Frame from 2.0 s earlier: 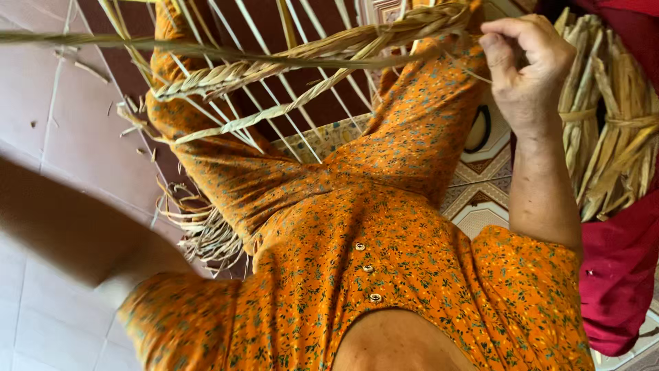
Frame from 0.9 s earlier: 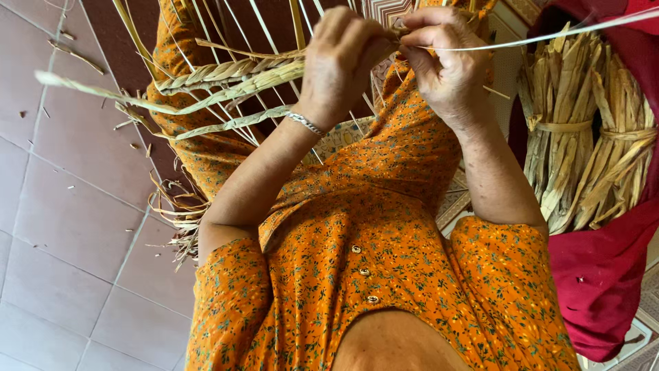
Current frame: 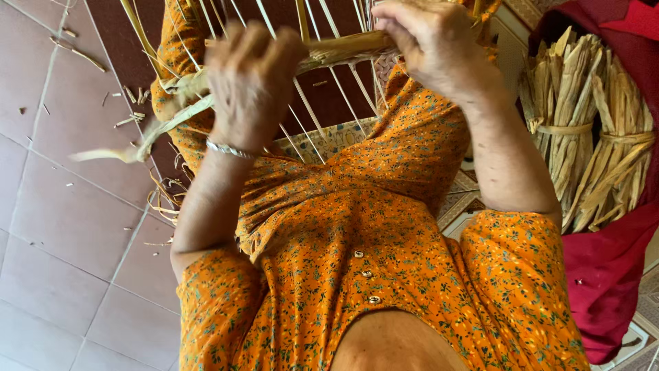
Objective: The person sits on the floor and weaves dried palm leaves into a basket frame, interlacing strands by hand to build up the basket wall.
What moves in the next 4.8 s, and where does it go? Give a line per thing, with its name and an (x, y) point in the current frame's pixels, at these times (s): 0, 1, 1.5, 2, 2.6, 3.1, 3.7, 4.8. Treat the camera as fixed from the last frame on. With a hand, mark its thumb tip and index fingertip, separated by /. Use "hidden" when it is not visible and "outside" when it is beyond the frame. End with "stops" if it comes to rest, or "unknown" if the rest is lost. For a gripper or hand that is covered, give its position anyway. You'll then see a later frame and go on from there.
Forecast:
left hand: (300, 37)/(292, 48) (329, 36)/(353, 33) (306, 67)/(304, 70) (321, 99)/(304, 75) (322, 34)/(320, 24) (288, 1)/(310, 8) (304, 49)/(288, 35) (289, 68)/(273, 71)
right hand: (384, 21)/(376, 20) (374, 21)/(376, 30) (373, 17)/(383, 25) (384, 1)/outside (366, 26)/(368, 20) (367, 26)/(364, 21) (342, 33)/(351, 38) (355, 67)/(347, 40)

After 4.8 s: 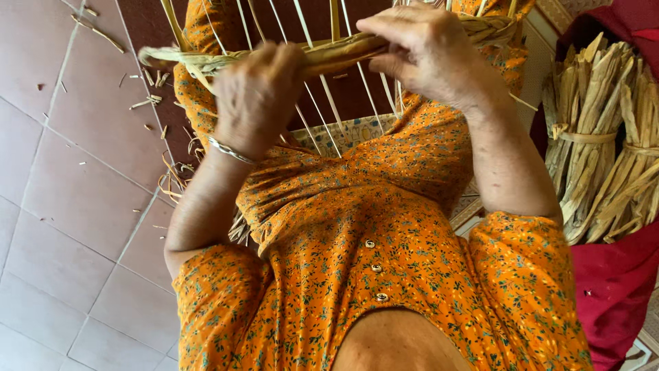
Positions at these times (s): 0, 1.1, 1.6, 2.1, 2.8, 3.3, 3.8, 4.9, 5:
woven basket frame with white ribs: (345, 49) (349, 51) (344, 48) (346, 51) (363, 44) (341, 49) (349, 52) stops
left hand: (307, 64)/(290, 66) (313, 63)/(350, 58) (335, 65)/(320, 34) (325, 49)/(317, 40) (254, 56)/(231, 52) (273, 73)/(270, 60) (332, 51)/(337, 44) (263, 53)/(271, 76) (265, 62)/(276, 96)
right hand: (374, 66)/(367, 38) (360, 19)/(365, 19) (363, 29)/(363, 36) (354, 35)/(364, 36) (379, 11)/(393, 14) (348, 38)/(345, 32) (367, 13)/(366, 8) (341, 16)/(360, 9) (349, 11)/(359, 7)

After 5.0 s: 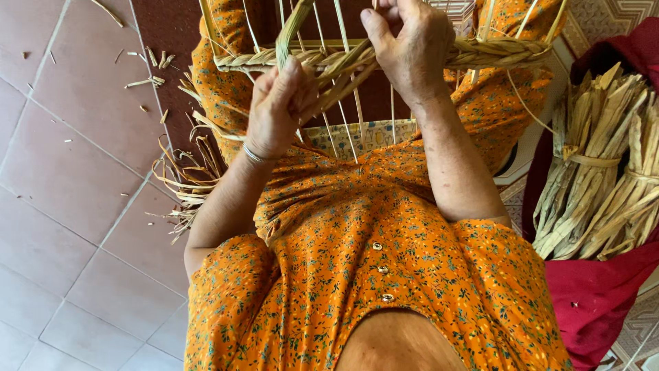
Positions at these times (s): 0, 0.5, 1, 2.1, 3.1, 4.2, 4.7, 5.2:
woven basket frame with white ribs: (369, 57) (367, 55) (366, 48) (368, 54) (366, 50) (360, 58) (386, 51) (390, 47)
left hand: (284, 56)/(291, 92) (262, 46)/(268, 42) (147, 45)/(145, 35) unknown
right hand: (371, 10)/(381, 7) (366, 17)/(387, 2) (385, 49)/(375, 33) (370, 28)/(370, 29) (354, 15)/(366, 26) (353, 28)/(353, 25) (340, 38)/(342, 40) (344, 8)/(352, 8)

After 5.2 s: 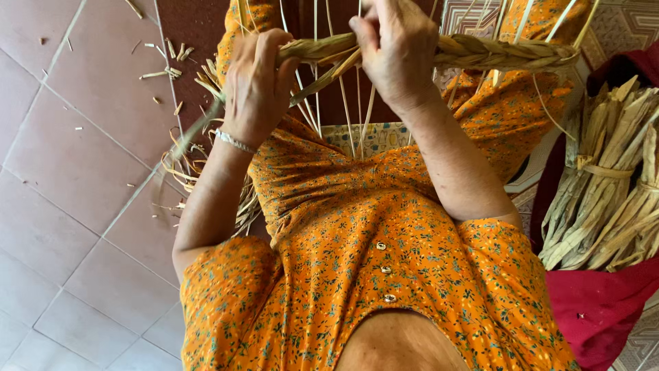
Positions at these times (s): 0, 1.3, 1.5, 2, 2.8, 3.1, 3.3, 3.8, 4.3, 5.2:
woven basket frame with white ribs: (402, 52) (421, 55) (419, 55) (420, 56) (427, 53) (427, 38) (417, 44) (435, 47) stops
left hand: (297, 62)/(285, 50) (288, 31)/(309, 36) (305, 52)/(318, 44) (325, 54)/(307, 46) (317, 54)/(315, 54) (327, 66)/(311, 59) (333, 67)/(308, 68) (293, 76)/(282, 81) (305, 99)/(297, 99) (303, 3)/(311, 8)
right hand: (357, 10)/(365, 11) (338, 27)/(341, 29) (335, 25)/(333, 27) (327, 27)/(341, 33) unknown

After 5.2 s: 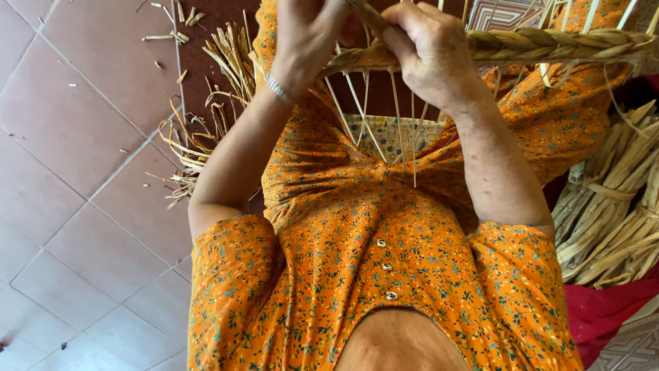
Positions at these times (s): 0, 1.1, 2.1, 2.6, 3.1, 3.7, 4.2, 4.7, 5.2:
woven basket frame with white ribs: (479, 47) (467, 49) (461, 47) (445, 50) (446, 50) (463, 50) (457, 49) stops
thin dried leaf strip: hidden hidden hidden hidden hidden (241, 62) (478, 21) hidden hidden
left hand: outside (335, 69)/(334, 47) (305, 51)/(301, 17) (274, 51)/(271, 58) unknown
right hand: (386, 32)/(386, 33) (361, 15)/(346, 12) (347, 41)/(345, 44) (346, 32)/(350, 37) (352, 34)/(359, 36) (358, 37)/(362, 36) (351, 60)/(359, 55) (356, 23)/(366, 10) (334, 48)/(333, 38)

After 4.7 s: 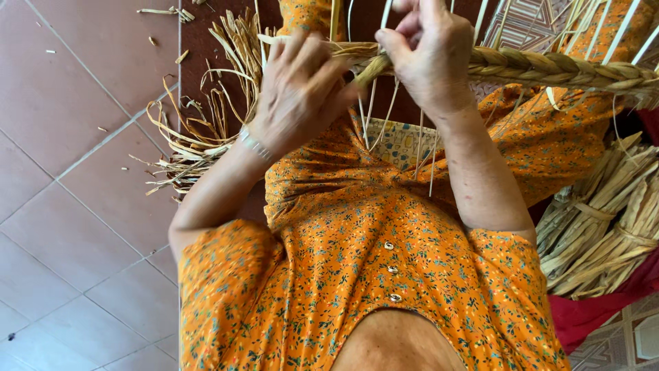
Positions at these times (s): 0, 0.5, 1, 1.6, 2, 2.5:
left hand: (362, 92)/(347, 66) (300, 31)/(304, 14) outside/(344, 11) (320, 50)/(313, 38) (308, 53)/(300, 31) (283, 68)/(275, 64)
right hand: (387, 27)/(400, 15) (365, 50)/(365, 40) (375, 43)/(372, 40) (360, 36)/(367, 45) (360, 21)/(372, 25) (348, 45)/(344, 34)

